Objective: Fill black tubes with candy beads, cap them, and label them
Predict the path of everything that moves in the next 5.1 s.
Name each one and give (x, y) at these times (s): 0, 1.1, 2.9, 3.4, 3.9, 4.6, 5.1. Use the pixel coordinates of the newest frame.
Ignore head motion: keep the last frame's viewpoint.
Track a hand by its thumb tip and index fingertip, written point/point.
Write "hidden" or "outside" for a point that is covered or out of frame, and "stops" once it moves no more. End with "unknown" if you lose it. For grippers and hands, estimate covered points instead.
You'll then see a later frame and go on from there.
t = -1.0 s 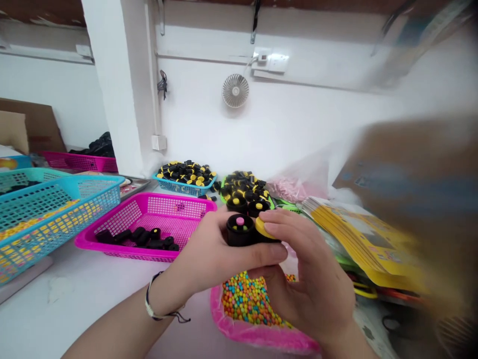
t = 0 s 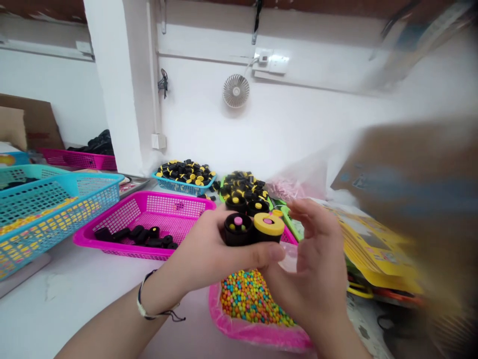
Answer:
black tube with pink center: (267, 234) (271, 244) hidden hidden hidden hidden hidden
black tube with pink center: (238, 228) (242, 238) (199, 215) (208, 221) (216, 226) (235, 248) (240, 248)
black tube with yellow center: (236, 203) (239, 206) (193, 184) (202, 190) (211, 195) (234, 215) (243, 215)
black tube with yellow center: (257, 206) (260, 214) (213, 187) (221, 193) (229, 199) (251, 221) hidden
yellow cap: (269, 223) (272, 236) hidden hidden hidden hidden hidden
yellow cap: hidden hidden hidden hidden (259, 210) (243, 239) (245, 243)
left hand: (286, 255)/(265, 250) (289, 269)/(254, 263) (228, 232)/(232, 210) (236, 234)/(237, 215) (247, 240)/(245, 221) (269, 266)/(248, 270) (267, 267)/(272, 264)
right hand: (262, 246)/(286, 205) (264, 254)/(265, 233) unknown

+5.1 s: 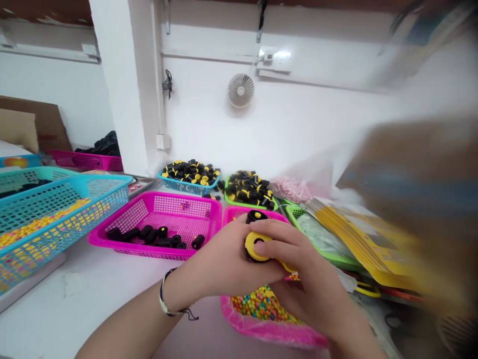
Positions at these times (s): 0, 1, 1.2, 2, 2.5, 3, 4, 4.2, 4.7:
black tube with pink center: (254, 249) (264, 242) (266, 251) (219, 163) hidden hidden hidden hidden hidden
black tube with yellow center: (255, 217) (254, 215) (255, 220) (246, 248) (244, 223) (286, 282) (243, 262) stops
black tube with yellow center: hidden hidden hidden (270, 274) (265, 238) (318, 299) (256, 259) (255, 256) (255, 255)
yellow cap: (258, 245) (263, 227) (267, 240) hidden hidden hidden hidden hidden hidden
left hand: (281, 269)/(286, 265) (294, 246)/(290, 245) (282, 258)/(278, 256) (269, 334)/(282, 330) (276, 291)/(286, 283) (318, 330)/(281, 264) (257, 267)/(263, 258) (257, 266)/(257, 249) (263, 264)/(259, 250)
right hand: (271, 267)/(256, 253) (281, 247)/(297, 218) (276, 259)/(258, 230) (216, 165)/(218, 162) (258, 174)/(230, 188) (305, 294)/(274, 276) (263, 268)/(255, 266) (266, 280)/(250, 282) (261, 287)/(262, 288)

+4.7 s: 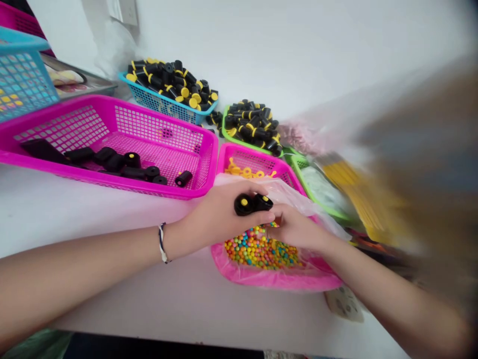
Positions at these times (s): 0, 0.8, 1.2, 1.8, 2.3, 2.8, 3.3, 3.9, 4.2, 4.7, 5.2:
black tube with yellow center: (243, 204) (250, 212) (249, 209) (246, 205) (250, 214) (252, 212) (251, 214) (246, 203) (303, 174) (305, 207) hidden
black tube with yellow center: (263, 202) (266, 217) (263, 214) (262, 208) (264, 221) (267, 221) (267, 222) (265, 209) (352, 189) (347, 224) hidden
small pink scoop: hidden hidden hidden hidden (279, 209) (261, 203) (267, 219) (273, 233) stops
left hand: (274, 215)/(268, 197) (272, 237)/(267, 208) (269, 229)/(263, 208) (273, 225)/(256, 206) (273, 232)/(260, 220) (275, 233)/(263, 221) (273, 231)/(267, 214) (277, 227)/(260, 202) (387, 236)/(336, 186) (394, 281)/(326, 207) unknown
right hand: (257, 233)/(258, 234) (291, 200)/(268, 202) (283, 221)/(257, 217) (264, 234)/(250, 238) (276, 215)/(272, 206) (283, 202)/(252, 200) (295, 204)/(256, 198) (274, 239)/(270, 240) (273, 241)/(275, 238) (289, 235)/(290, 236) unknown

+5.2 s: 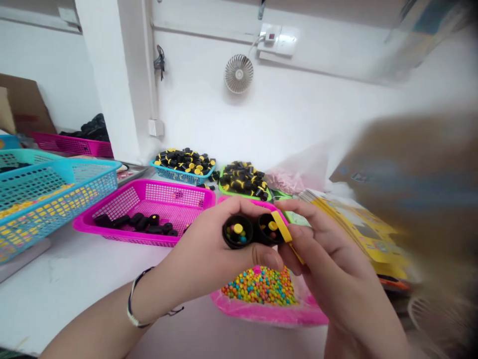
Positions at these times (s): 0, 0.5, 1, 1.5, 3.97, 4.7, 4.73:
black tube with yellow center: (238, 231) (240, 232) (238, 223) (237, 237) (261, 316) (244, 233) (244, 233)
black tube with yellow center: (270, 229) (265, 229) (267, 236) (266, 240) hidden hidden hidden
yellow cap: (282, 226) (274, 228) (271, 219) (269, 218) hidden hidden hidden
yellow cap: hidden hidden hidden hidden (233, 193) (249, 223) (246, 222)
left hand: (288, 255)/(264, 219) (284, 252)/(269, 226) (273, 221)/(272, 224) (260, 208)/(272, 219) outside/(293, 267) (264, 232)/(252, 211) (262, 229)/(252, 207)
right hand: (292, 223)/(276, 211) (283, 223)/(270, 218) (264, 266)/(267, 215) (266, 243)/(270, 214) (235, 190)/(236, 190) (255, 224)/(255, 211) (256, 222)/(255, 212)

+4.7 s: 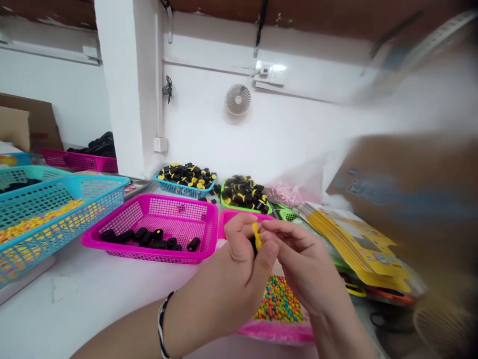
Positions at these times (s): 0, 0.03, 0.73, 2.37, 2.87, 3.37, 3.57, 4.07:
black tube with yellow center: (252, 245) (253, 246) (249, 259) hidden hidden hidden hidden hidden
yellow cap: (257, 236) (254, 235) (245, 238) hidden hidden hidden hidden hidden
handful of black tubes: hidden hidden hidden hidden (183, 243) (191, 209) (229, 193) (305, 229)
left hand: (271, 244)/(259, 225) (269, 242)/(258, 221) (242, 219)/(255, 217) unknown
right hand: (263, 237)/(262, 224) (264, 235)/(261, 225) (262, 269)/(261, 229) unknown

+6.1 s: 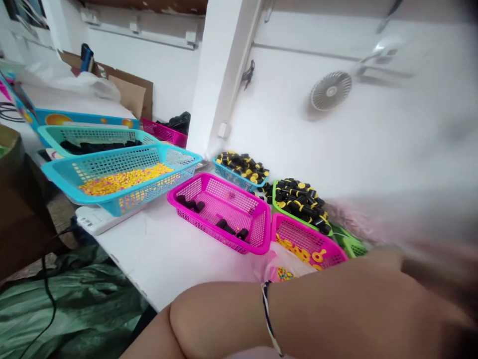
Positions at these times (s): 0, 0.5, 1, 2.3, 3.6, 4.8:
small pink scoop: hidden hidden hidden hidden (346, 319) (361, 329)
handful of black tubes: hidden hidden outside (318, 282) (322, 285) (325, 293)
handful of black tubes: (226, 226) (278, 236) (432, 264) (300, 248) (309, 255) (315, 264)

